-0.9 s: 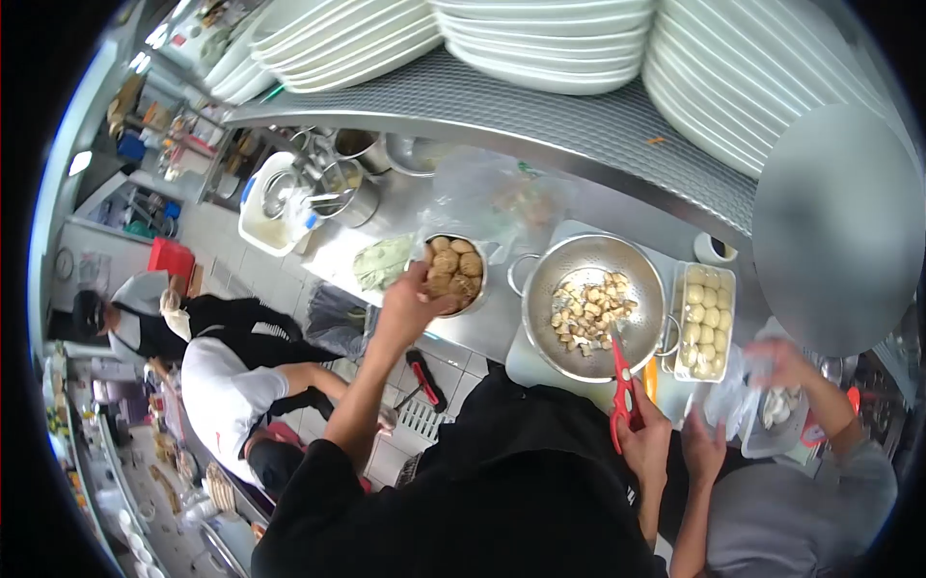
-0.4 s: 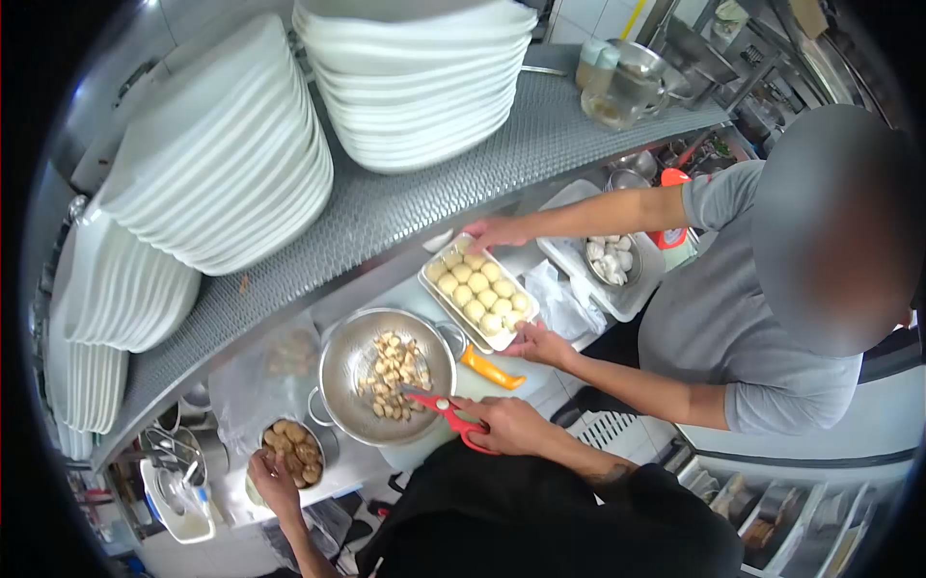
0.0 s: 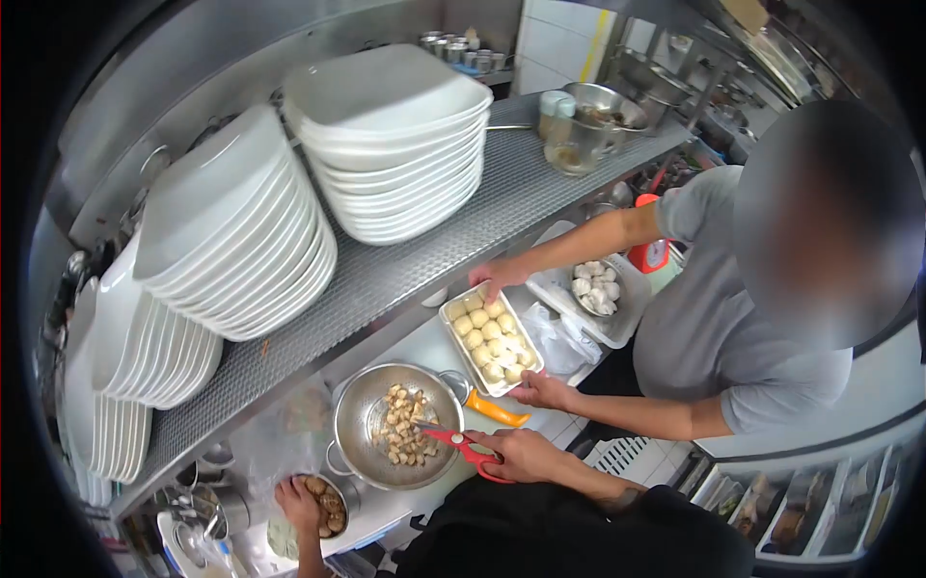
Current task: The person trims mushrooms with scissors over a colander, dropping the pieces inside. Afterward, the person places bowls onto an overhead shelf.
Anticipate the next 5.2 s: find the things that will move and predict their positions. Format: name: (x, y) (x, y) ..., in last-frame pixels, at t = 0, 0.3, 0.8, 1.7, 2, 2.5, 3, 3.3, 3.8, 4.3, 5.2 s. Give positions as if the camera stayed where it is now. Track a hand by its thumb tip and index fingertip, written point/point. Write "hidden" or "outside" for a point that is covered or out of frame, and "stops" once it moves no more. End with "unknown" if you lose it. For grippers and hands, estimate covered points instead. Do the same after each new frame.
red-handled scissors: (460, 441) (460, 434) (441, 434) (416, 375) (387, 411) (397, 426) (409, 427) (416, 427) (427, 427) stops
steel pot of whole mushrooms: (321, 507) (321, 507) (321, 507) (321, 507) (322, 503) (324, 534) (373, 451) (490, 384) (619, 294) (652, 261) (688, 152)
steel bowl with dark food pieces: (602, 113) (602, 113) (602, 113) (602, 113) (602, 113) (602, 113) (602, 113) (602, 113) (602, 113) (596, 113) (569, 76)
left hand: (292, 480)/(289, 478) (301, 479)/(297, 474) (310, 482)/(298, 473) (312, 529)/(313, 531) (322, 530)/(325, 531) (314, 561)/(325, 566) (323, 493)/(333, 494) (400, 421)/(402, 431) (638, 186)/(609, 142) (584, 68)/(574, 65) (551, 61)/(542, 56)
right hand: (487, 468)/(467, 433) (484, 463)/(468, 427) (463, 462)/(449, 425) (423, 413)/(410, 378) (402, 438)/(385, 408) (407, 484)/(381, 456) (478, 509)/(435, 433) (533, 456)/(553, 380) (627, 371)/(675, 323) (648, 321)/(698, 296) (685, 171)/(725, 170)

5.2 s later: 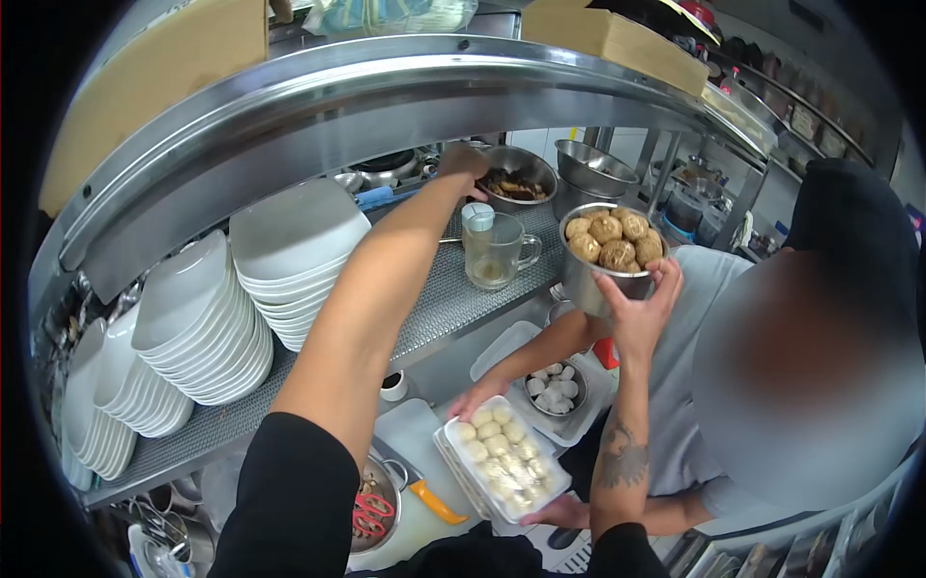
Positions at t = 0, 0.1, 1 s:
steel pot of whole mushrooms: (612, 250) (610, 243) (538, 197)
steel bowl with dark food pieces: (514, 179) (511, 165) (520, 139)
left hand: (487, 169)/(482, 164) (492, 149)/(481, 147) (507, 111)/(509, 127)
right hand: (600, 275)/(651, 264) (599, 264)/(649, 254) (540, 223)/(578, 203)

